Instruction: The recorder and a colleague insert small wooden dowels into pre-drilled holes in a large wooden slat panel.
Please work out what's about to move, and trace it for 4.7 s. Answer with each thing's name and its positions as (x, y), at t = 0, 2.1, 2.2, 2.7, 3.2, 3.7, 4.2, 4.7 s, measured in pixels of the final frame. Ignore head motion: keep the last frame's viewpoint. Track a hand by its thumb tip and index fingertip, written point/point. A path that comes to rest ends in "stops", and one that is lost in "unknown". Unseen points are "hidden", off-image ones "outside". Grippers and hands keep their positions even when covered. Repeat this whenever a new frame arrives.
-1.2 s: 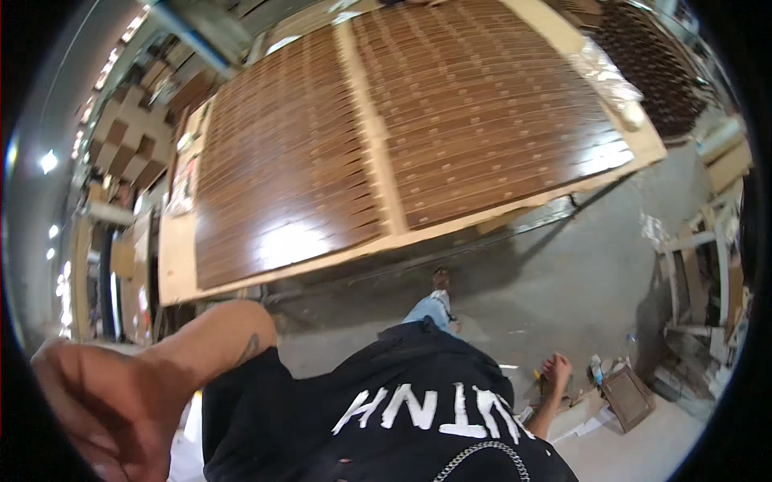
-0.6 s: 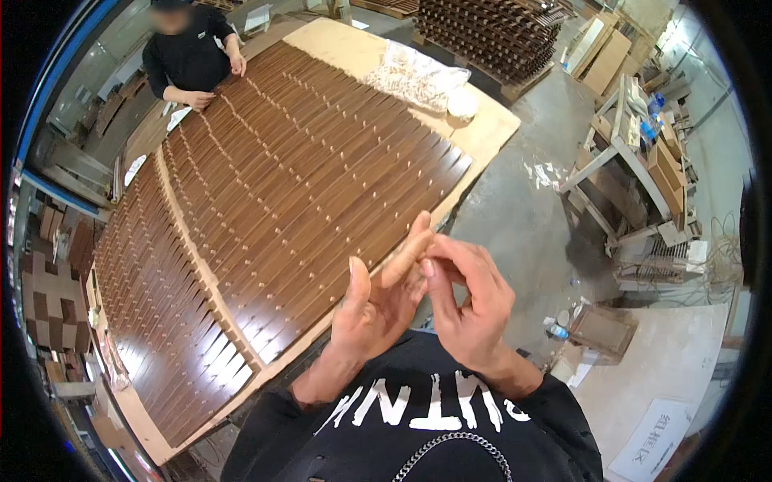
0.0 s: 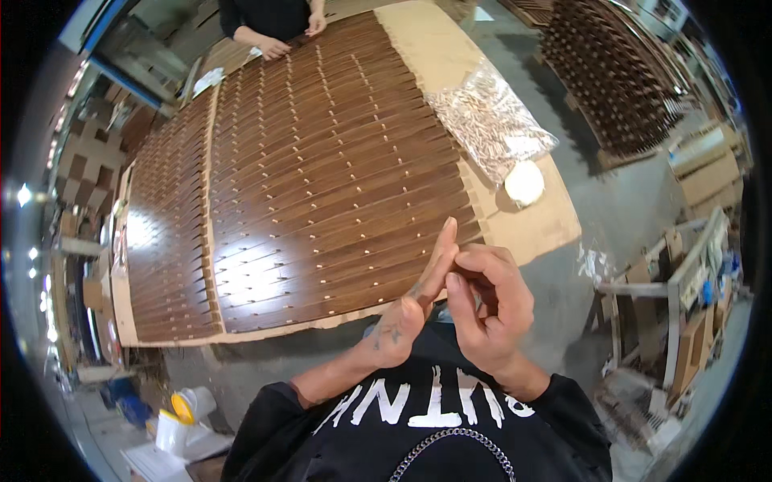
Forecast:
left hand: (409, 300)/(453, 243) (476, 254)/(465, 160) (470, 250)/(460, 165) (470, 256)/(454, 162) (463, 254)/(448, 163) (473, 245)/(462, 148) (497, 249)/(475, 160) (465, 246)/(455, 152)
right hand: (450, 278)/(462, 256) (490, 187)/(491, 168) (487, 185)/(487, 168) (482, 192)/(483, 171) (480, 190)/(481, 176) (490, 166)/(491, 145) (486, 173)/(496, 159) (493, 172)/(489, 155)

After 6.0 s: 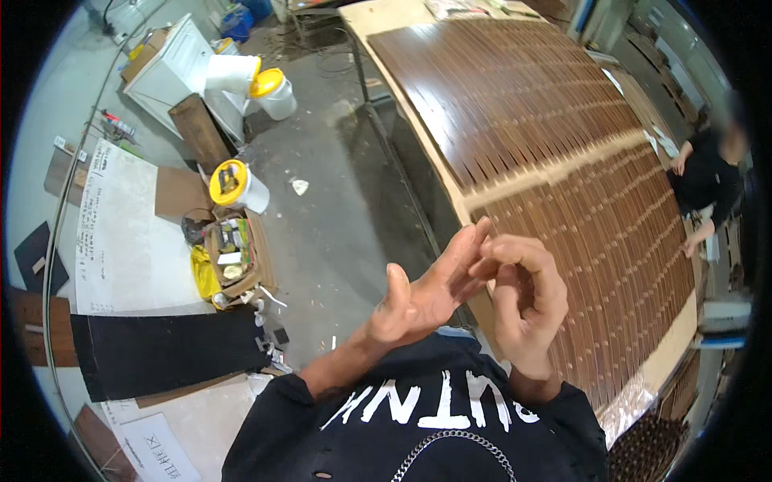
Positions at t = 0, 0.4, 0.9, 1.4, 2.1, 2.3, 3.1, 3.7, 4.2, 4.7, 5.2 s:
handful of small wooden dowels: hidden hidden hidden hidden hidden hidden hidden hidden (467, 25) (468, 3) (413, 19)
left hand: (385, 267)/(474, 223) (302, 110)/(371, 89) unknown
right hand: (502, 269)/(496, 254) (381, 105)/(373, 83) (393, 24)/(394, 17) (430, 6)/(432, 9) (411, 25)/(414, 29) (411, 37)/(414, 41) (449, 7)/(451, 10) (465, 20)/(472, 21) (467, 23)/(468, 26) outside/(469, 2) (411, 12)/(412, 10)

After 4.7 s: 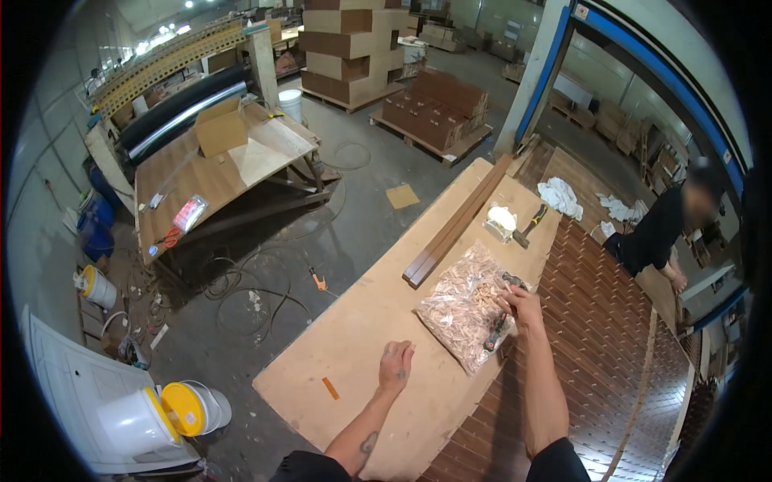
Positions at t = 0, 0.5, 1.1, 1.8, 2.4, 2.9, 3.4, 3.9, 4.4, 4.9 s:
handful of small wooden dowels: (510, 301) (482, 455) outside outside (500, 474) outside outside (473, 475) (482, 475) outside
small wooden dowel: hidden hidden hidden outside (517, 455) (566, 376) (562, 371) hidden hidden hidden
small wooden dowel: hidden hidden hidden hidden hidden hidden hidden hidden (527, 441) (561, 386)
left hand: (412, 347)/(408, 343) (475, 422)/(503, 425) outside outside (511, 460)/(510, 465) (479, 469)/(484, 469) (480, 460)/(480, 475) (479, 453)/(479, 470) (493, 456)/(489, 472) (477, 471)/(477, 476)
right hand: (507, 292)/(504, 288) (489, 463)/(484, 454) outside outside/(524, 477) (529, 448)/(524, 450) (559, 384)/(559, 382) (557, 380)/(554, 380) (525, 421)/(530, 416) (536, 441)/(532, 441) (556, 396)/(557, 396)

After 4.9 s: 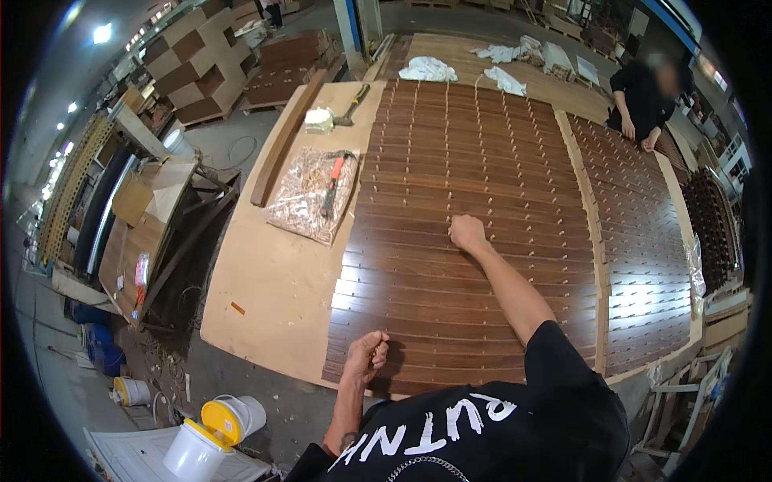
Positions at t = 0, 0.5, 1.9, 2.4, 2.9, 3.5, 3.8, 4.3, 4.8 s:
handful of small wooden dowels: (374, 353) (376, 350) (407, 343) (403, 351) (382, 363) (392, 347) (388, 347) (402, 348) (390, 338)
small wooden dowel: hidden hidden (412, 330) (449, 244) (450, 241) (449, 229) (445, 232) hidden hidden
small wooden dowel: hidden hidden hidden hidden hidden hidden hidden (406, 338) (446, 266)
left hand: (378, 333)/(385, 339) (374, 324)/(384, 340) (403, 314)/(416, 336) (403, 334)/(410, 338) (387, 340)/(394, 346) (394, 323)/(402, 330) (389, 326)/(398, 327) (401, 328)/(410, 325) (388, 319)/(398, 328)
right hand: (452, 231)/(456, 232) (449, 239)/(449, 229) (419, 330)/(417, 326) (453, 240)/(456, 239) (447, 244)/(450, 241) (449, 241)/(452, 236) (450, 243)/(451, 239) (409, 343)/(407, 341) (449, 267)/(452, 266)

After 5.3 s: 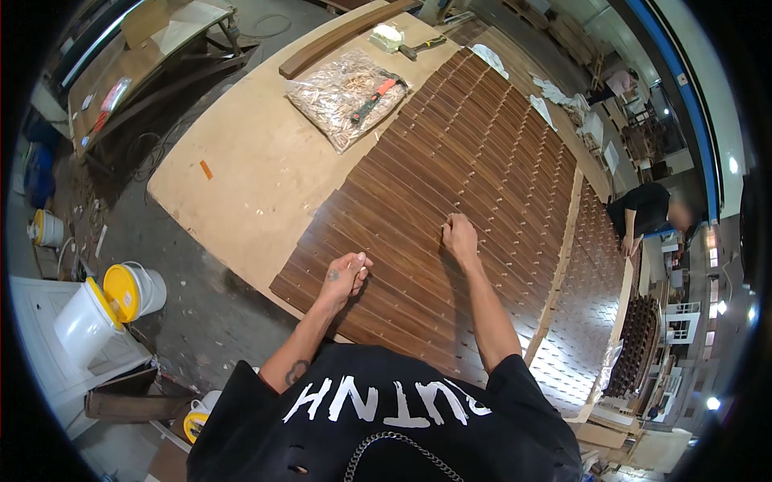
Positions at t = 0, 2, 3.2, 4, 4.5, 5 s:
handful of small wooden dowels: (355, 276) (369, 278) (347, 286) (345, 289) (362, 311) (337, 296)
small wooden dowel: hidden (433, 244) (441, 225) (440, 220) hidden hidden
small wooden dowel: hidden hidden hidden hidden (391, 328) (441, 262)
left hand: (363, 253)/(368, 266) (375, 257)/(383, 270) (356, 263)/(356, 284) (357, 264)/(357, 285) (380, 289)/(372, 312) (349, 281)/(356, 288)
right hand: (446, 225)/(450, 224) (439, 245)/(439, 244) (439, 233)/(444, 232) (431, 233)/(436, 233) (378, 304)/(375, 302) (434, 248)/(439, 249)

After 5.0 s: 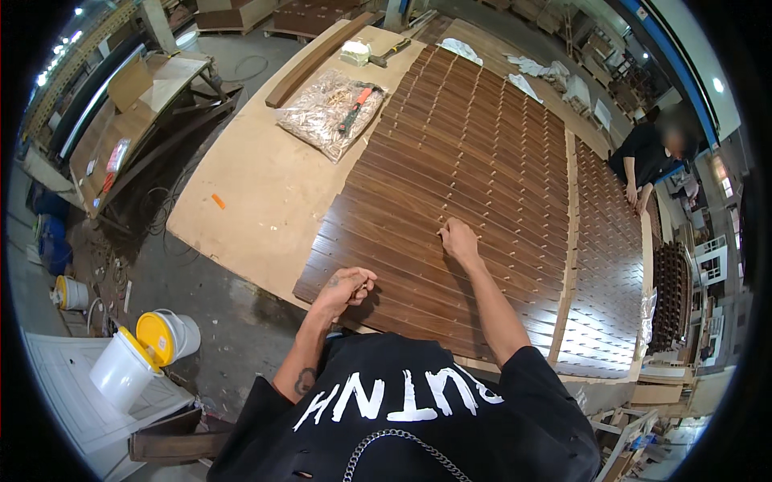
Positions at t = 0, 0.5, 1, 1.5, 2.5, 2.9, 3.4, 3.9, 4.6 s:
handful of small wooden dowels: (357, 289) (361, 286) (376, 282) (379, 292) (354, 289) (359, 292) (373, 283) (373, 307) (358, 294)
small wooden dowel: (442, 231) (441, 215) (441, 224) (441, 224) (441, 224) (441, 224) (441, 224) (441, 224) hidden
small wooden dowel: hidden (377, 268) (393, 265) (425, 259) (431, 241) (441, 232) (439, 235) (434, 243) hidden
small wooden dowel: hidden hidden hidden hidden (357, 283) (364, 284) (384, 266) (393, 288) (428, 256)
left hand: (366, 274)/(373, 278) (376, 268)/(375, 278) (388, 260)/(391, 269) (390, 271)/(392, 285) (360, 271)/(370, 273) (365, 271)/(375, 275) (383, 262)/(387, 275) (389, 286)/(388, 303) (365, 278)/(373, 278)
right hand: (442, 231)/(447, 232) (437, 231)/(441, 226) (434, 237)/(441, 230) (425, 260)/(427, 258) (432, 236)/(441, 235) (440, 231)/(448, 237) (437, 235)/(444, 237) (394, 291)/(394, 302) (430, 256)/(436, 253)

